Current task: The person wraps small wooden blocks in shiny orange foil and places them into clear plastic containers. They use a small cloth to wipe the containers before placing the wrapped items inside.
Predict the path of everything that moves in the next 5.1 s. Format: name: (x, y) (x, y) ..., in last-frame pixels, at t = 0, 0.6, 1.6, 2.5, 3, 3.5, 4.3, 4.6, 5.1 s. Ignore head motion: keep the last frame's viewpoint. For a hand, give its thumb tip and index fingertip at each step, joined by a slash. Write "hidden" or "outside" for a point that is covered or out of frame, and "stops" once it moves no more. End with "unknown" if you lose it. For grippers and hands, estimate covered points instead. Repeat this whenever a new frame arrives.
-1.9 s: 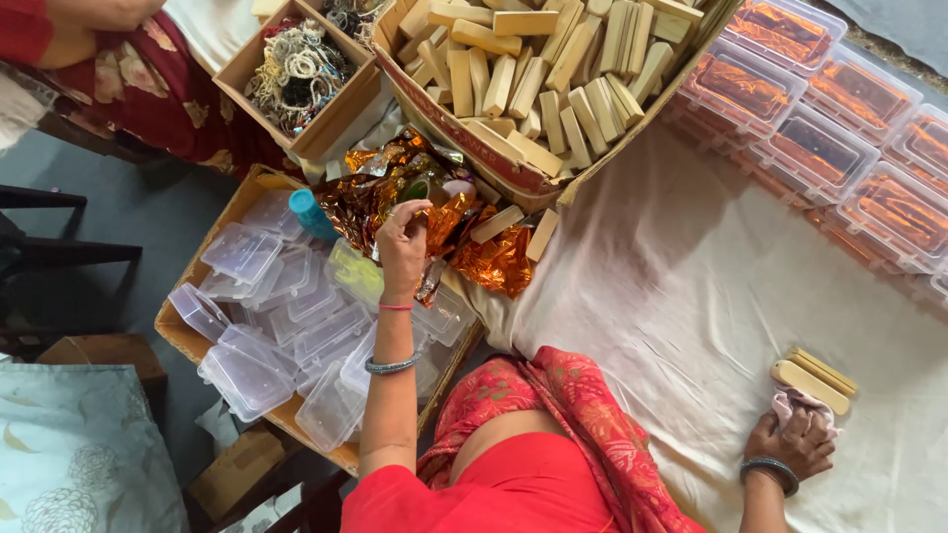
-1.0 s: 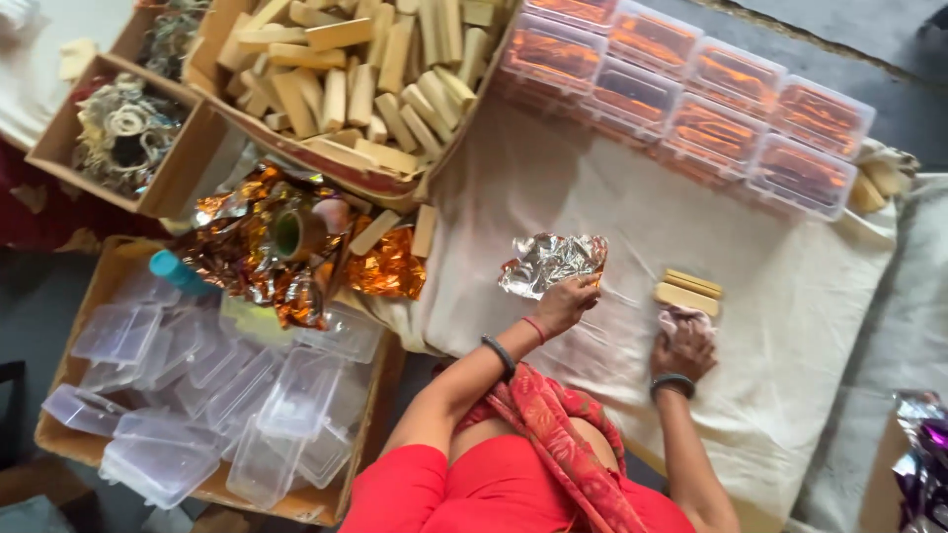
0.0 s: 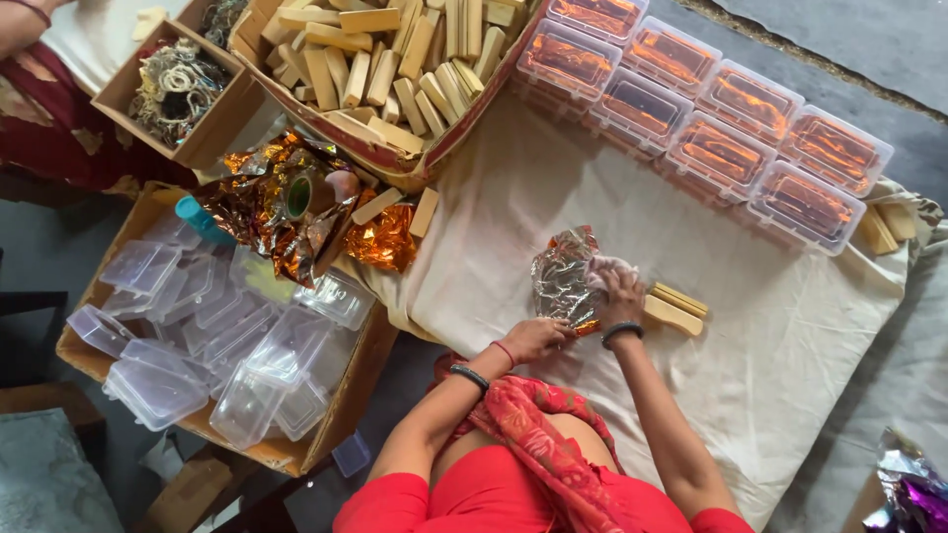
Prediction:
orange and silver foil sheet: (569, 280) (555, 277) (567, 286) (572, 273) (582, 260) (575, 270) stops
small pink cloth: (609, 272) (560, 238) (589, 300) (598, 284) (584, 263) (566, 241) (590, 246) (584, 293) (588, 290)
left hand: (555, 347)/(564, 347) (555, 350)/(569, 348) (544, 253)/(533, 220) (586, 213)/(574, 194) (575, 317)/(576, 279) (577, 331)/(589, 287) (557, 277)/(555, 266) (588, 252)/(588, 231) (575, 282)/(572, 245)
right hand: (601, 289)/(601, 270) (552, 259)/(543, 233) (566, 324)/(578, 293) (590, 289)/(600, 275) (574, 282)/(583, 260) (556, 267)/(553, 237) (567, 272)/(578, 238) (562, 315)/(565, 283) (570, 303)/(579, 281)

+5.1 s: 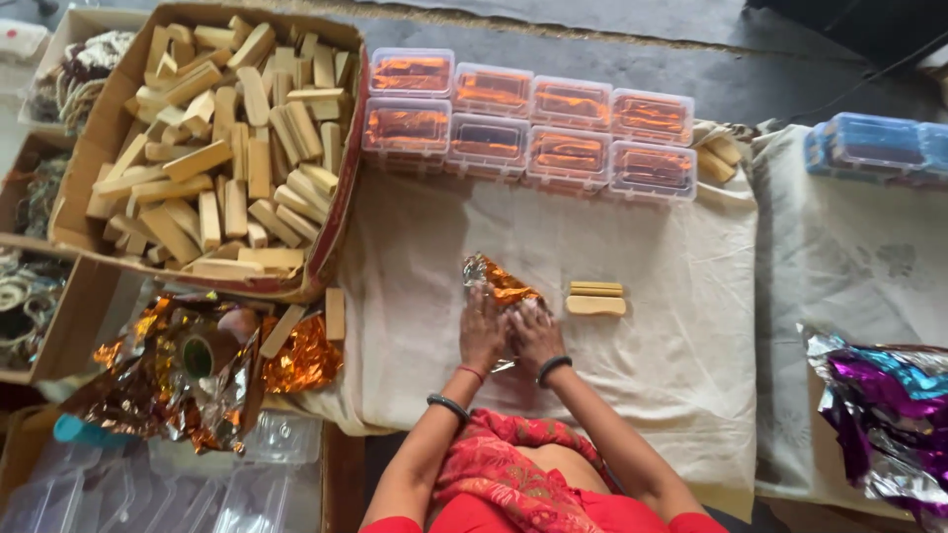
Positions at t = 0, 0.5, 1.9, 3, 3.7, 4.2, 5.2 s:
orange and silver foil sheet: (501, 303) (500, 317) (520, 307) (507, 291) (517, 306) (517, 310) (523, 311)
small pink cloth: (521, 317) (492, 297) (556, 362) (664, 349) stops
flat rounded wooden block: (595, 306) (595, 306) (595, 306) (595, 306) (595, 306) (601, 303) (518, 296)
left hand: (507, 315)/(489, 284) (520, 375)/(512, 341) (520, 315)/(511, 287) (514, 326)/(509, 293) (541, 338)/(528, 293) (543, 353)/(531, 296) (533, 346)/(523, 306)
right hand: (512, 334)/(510, 311) (483, 319)/(475, 293) (548, 384)/(537, 358) (526, 314)/(536, 275) (557, 295)/(561, 299) (597, 313)/(595, 292) (519, 309)/(522, 288)

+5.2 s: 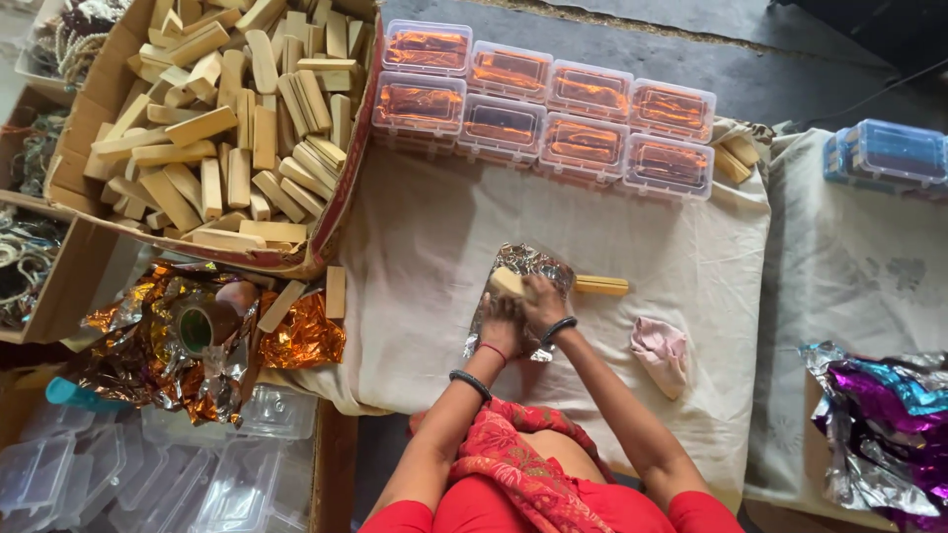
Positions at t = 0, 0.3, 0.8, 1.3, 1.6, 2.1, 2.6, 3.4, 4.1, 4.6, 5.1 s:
orange and silver foil sheet: (521, 301) (519, 304) (520, 307) (520, 308) (518, 306) (514, 309) (525, 313) (522, 315) (516, 318) (511, 319) (522, 319)
flat rounded wooden block: (517, 286) (536, 278) (526, 278) (530, 280) (530, 280) (528, 280) hidden hidden hidden hidden hidden
left hand: (530, 336)/(521, 295) (537, 343)/(528, 296) (539, 349)/(544, 313) (544, 353)/(543, 313) (545, 353)/(544, 313) (535, 343)/(535, 305) (515, 308)/(522, 278) (498, 303)/(505, 272) (500, 257)/(490, 268) (496, 264)/(492, 248) (518, 289)/(519, 269)
right hand: (517, 299)/(521, 278) (539, 290)/(541, 270) (534, 289)/(531, 266) (552, 266)/(557, 247) (549, 267)/(554, 251) (547, 285)/(546, 281) (549, 306)/(542, 289) (537, 292)/(540, 284) (539, 293)/(541, 286) (537, 294)/(539, 286) (561, 308)/(560, 291)

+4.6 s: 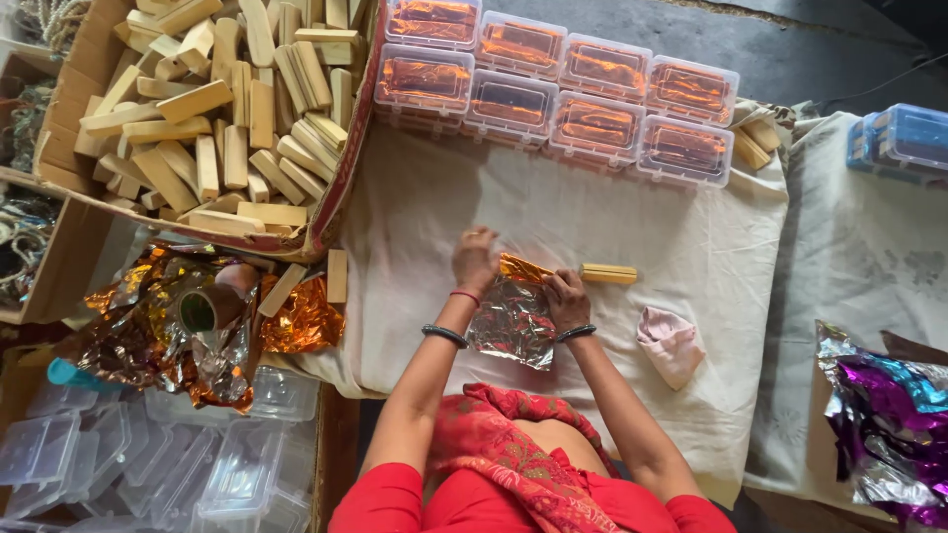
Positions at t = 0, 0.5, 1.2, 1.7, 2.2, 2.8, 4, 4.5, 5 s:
left hand: (501, 252)/(497, 235) (523, 278)/(524, 257) (521, 277)/(516, 254) (493, 263)/(498, 240) (496, 251)/(494, 258) (516, 277)/(520, 257) (515, 281)/(520, 278) (522, 311)/(529, 297) (535, 367)/(543, 347)
right hand: (543, 285)/(545, 278) (566, 300)/(566, 283) (546, 280)/(552, 267) (547, 283)/(553, 268) (546, 284)/(553, 271) (545, 287)/(553, 271) (546, 288)/(550, 283) (543, 296)/(549, 283) (540, 297)/(542, 274)

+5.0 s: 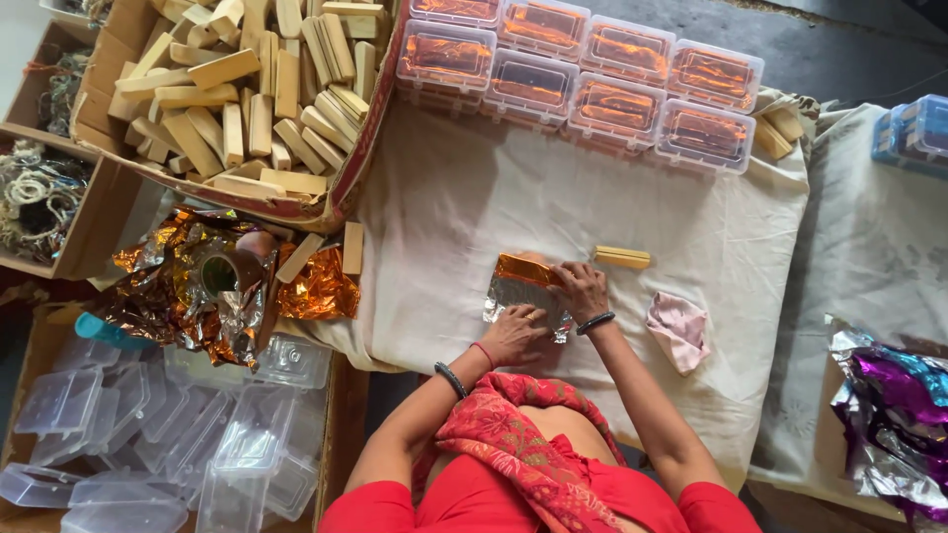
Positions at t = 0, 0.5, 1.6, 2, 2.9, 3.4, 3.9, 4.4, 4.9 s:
orange and silver foil sheet: (529, 293) (534, 290) (543, 268) (543, 267) (537, 275) stops
left hand: (541, 356)/(549, 337) (551, 357)/(556, 329) (553, 344)/(567, 309) (553, 345)/(567, 311) (550, 347)/(567, 311) (552, 347)/(566, 311) (551, 345)/(567, 311) (548, 346)/(569, 313) (540, 351)/(560, 319)
right hand: (549, 287)/(552, 264) (557, 289)/(565, 260) (561, 252)/(565, 233) (563, 258)/(568, 239) (558, 268)/(564, 255) (557, 284)/(559, 276) (546, 282)/(553, 260) (542, 283)/(552, 266) (540, 290)/(546, 272)

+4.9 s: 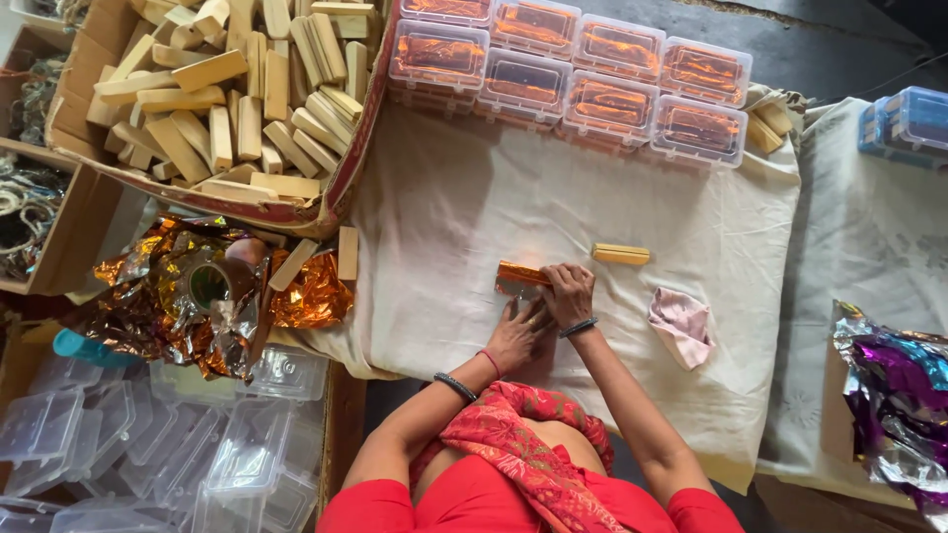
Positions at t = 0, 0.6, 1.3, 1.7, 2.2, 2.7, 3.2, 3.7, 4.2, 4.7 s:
orange and silver foil sheet: (536, 280) (535, 291) (550, 234) (563, 204) stops
small stack of wooden blocks: (621, 255) (621, 255) (621, 255) (621, 255) (616, 254) (576, 272) (565, 262) (567, 263) (564, 261) (558, 256)
left hand: (540, 349)/(559, 317) (532, 350)/(548, 323) (521, 363)/(535, 337) (518, 366)/(531, 340) (519, 366)/(532, 339) (517, 336)/(519, 328) (315, 319)/(315, 311) (220, 343)/(185, 348) (264, 347)/(258, 347) (282, 357)/(278, 355)
right hand: (538, 288)/(544, 269) (548, 307)/(535, 287) (558, 244)/(553, 226) (573, 212)/(563, 195) (601, 264)/(618, 237) (579, 282)/(575, 261) (570, 266)/(583, 245) (573, 267)/(583, 247) (571, 267)/(581, 249) (562, 269)/(573, 243)

